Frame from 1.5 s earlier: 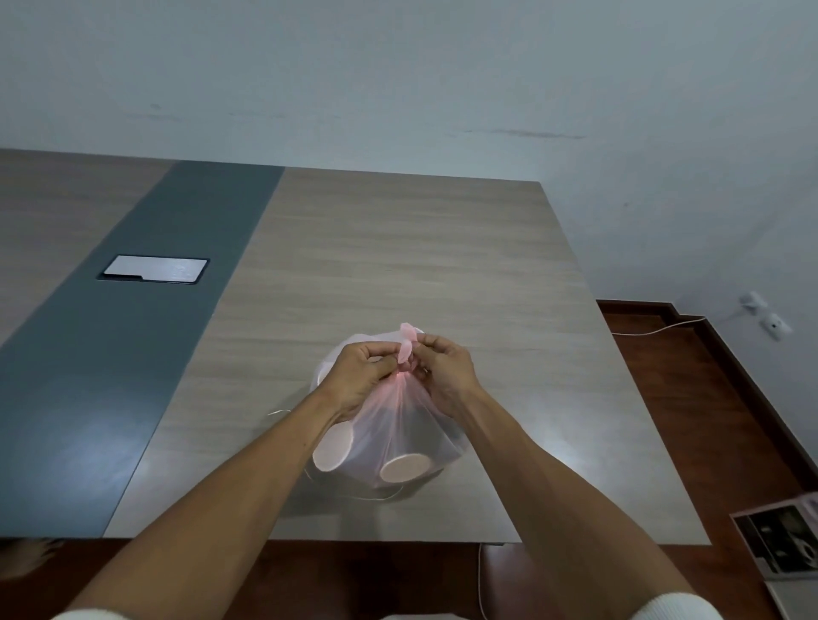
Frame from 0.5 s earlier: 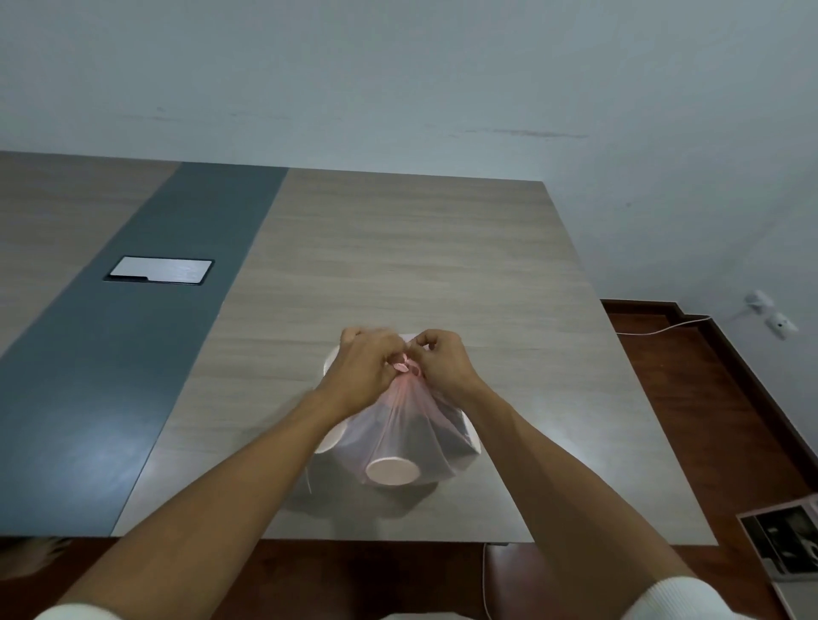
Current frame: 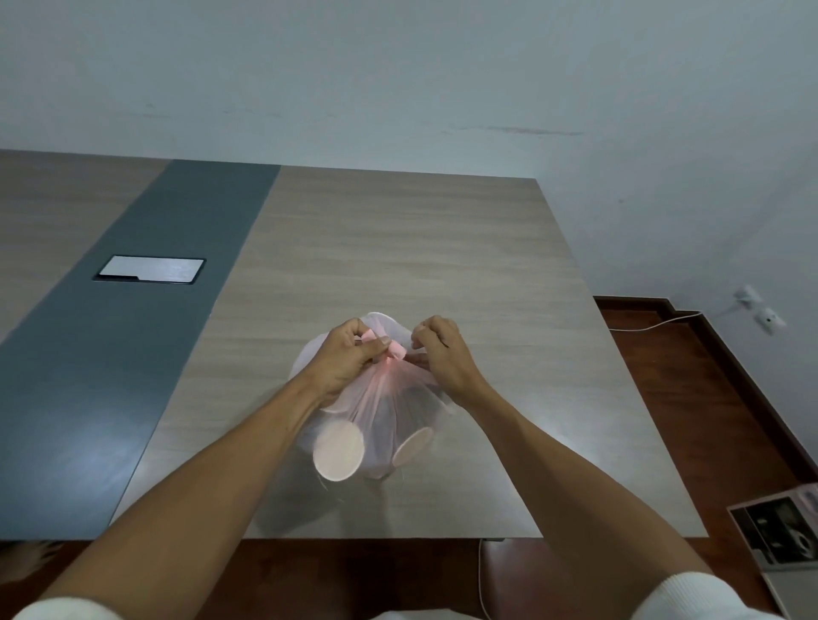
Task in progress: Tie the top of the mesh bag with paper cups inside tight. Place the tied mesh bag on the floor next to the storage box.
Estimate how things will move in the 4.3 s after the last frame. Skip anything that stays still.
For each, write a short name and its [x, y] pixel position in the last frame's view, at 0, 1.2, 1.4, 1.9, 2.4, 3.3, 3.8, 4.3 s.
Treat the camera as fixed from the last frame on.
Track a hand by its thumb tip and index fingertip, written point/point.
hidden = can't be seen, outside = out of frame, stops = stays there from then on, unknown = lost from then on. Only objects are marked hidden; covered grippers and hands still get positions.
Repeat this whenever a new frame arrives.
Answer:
pink mesh bag of paper cups: [373, 399] [379, 383] [396, 369] [551, 387] outside outside outside outside
left hand: [386, 344]/[376, 342] [330, 379]/[338, 372] [345, 368]/[357, 359] [495, 358]/[508, 356] outside outside outside outside
right hand: [421, 331]/[417, 344] [413, 373]/[441, 348] [429, 369]/[456, 347] [588, 411]/[646, 404] outside outside outside outside

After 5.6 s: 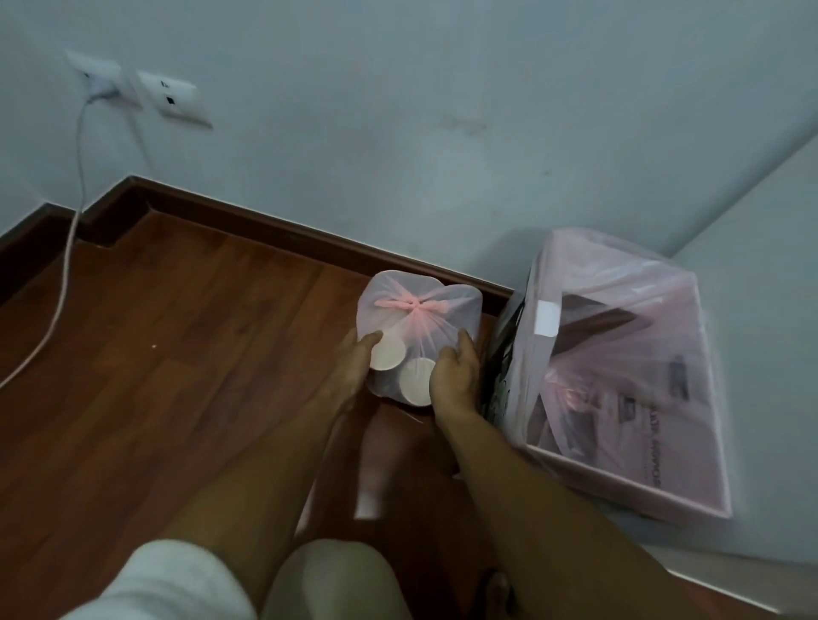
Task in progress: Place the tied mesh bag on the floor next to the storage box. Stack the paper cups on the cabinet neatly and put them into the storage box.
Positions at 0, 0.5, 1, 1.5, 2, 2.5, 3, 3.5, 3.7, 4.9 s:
left hand: [383, 331]/[375, 340] [375, 162]/[354, 160] unknown
right hand: [449, 350]/[462, 330] [547, 237]/[517, 230] unknown

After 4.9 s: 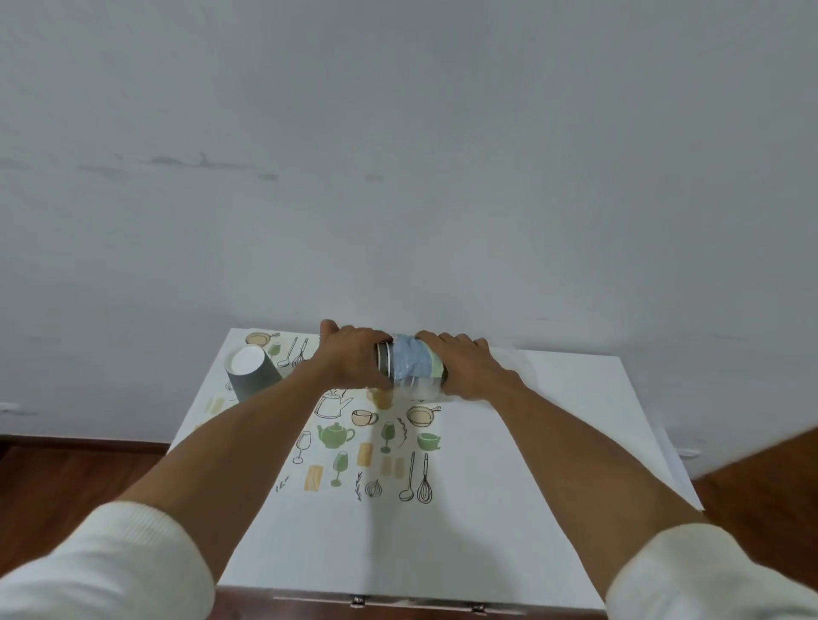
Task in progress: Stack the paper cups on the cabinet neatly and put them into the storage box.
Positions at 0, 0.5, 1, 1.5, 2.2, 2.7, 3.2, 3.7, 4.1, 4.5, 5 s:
clear plastic sleeve with blue label: [422, 363] [408, 325] [352, 356] [361, 369] [379, 381] [395, 376] [405, 363] [357, 366] [345, 369] [353, 367] [381, 376]
short stack of gray paper cups: [394, 360] [330, 295] [235, 335] [247, 335] [252, 351] stops
short stack of gray paper cups: hidden hidden hidden [371, 376] [350, 385] [351, 382] [346, 361] [247, 265] [225, 295] [226, 304] [226, 304]
left hand: [390, 385]/[383, 356] [330, 325]/[313, 288] [240, 367]/[213, 325] [253, 364]/[230, 324] [327, 420]/[325, 346] [356, 409]/[336, 365] [349, 372]/[323, 369] [273, 300]/[226, 267] [249, 327]/[214, 301] [255, 362]/[251, 384] [331, 342]/[326, 369]
right hand: [449, 383]/[422, 336] [420, 362]/[421, 305] [364, 385]/[354, 332] [361, 405]/[358, 339] [413, 386]/[405, 361] [413, 380]/[423, 372] [433, 356]/[416, 340] [380, 360]/[366, 328] [364, 371]/[352, 334] [364, 380]/[361, 332] [423, 348]/[433, 385]

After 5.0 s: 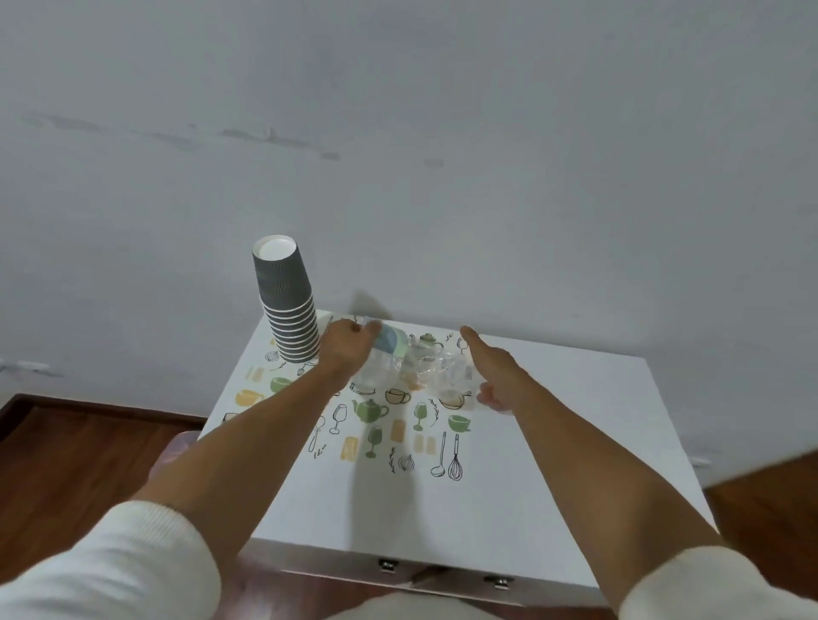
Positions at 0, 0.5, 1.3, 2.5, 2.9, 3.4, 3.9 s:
clear plastic sleeve with blue label: [417, 359] [413, 337] [389, 411] [73, 417] [69, 428] [180, 507] [180, 517]
left hand: [376, 321]/[368, 346] [360, 302]/[361, 319] [359, 407]/[366, 393] [29, 445]/[60, 397] [28, 442]/[48, 438] [158, 525]/[158, 528] [151, 514]/[156, 511]
right hand: [464, 333]/[470, 370] [476, 316]/[473, 323] [459, 279]/[444, 287] [117, 395]/[108, 363] [83, 437]/[118, 424] [200, 495]/[206, 500] [194, 505]/[204, 492]

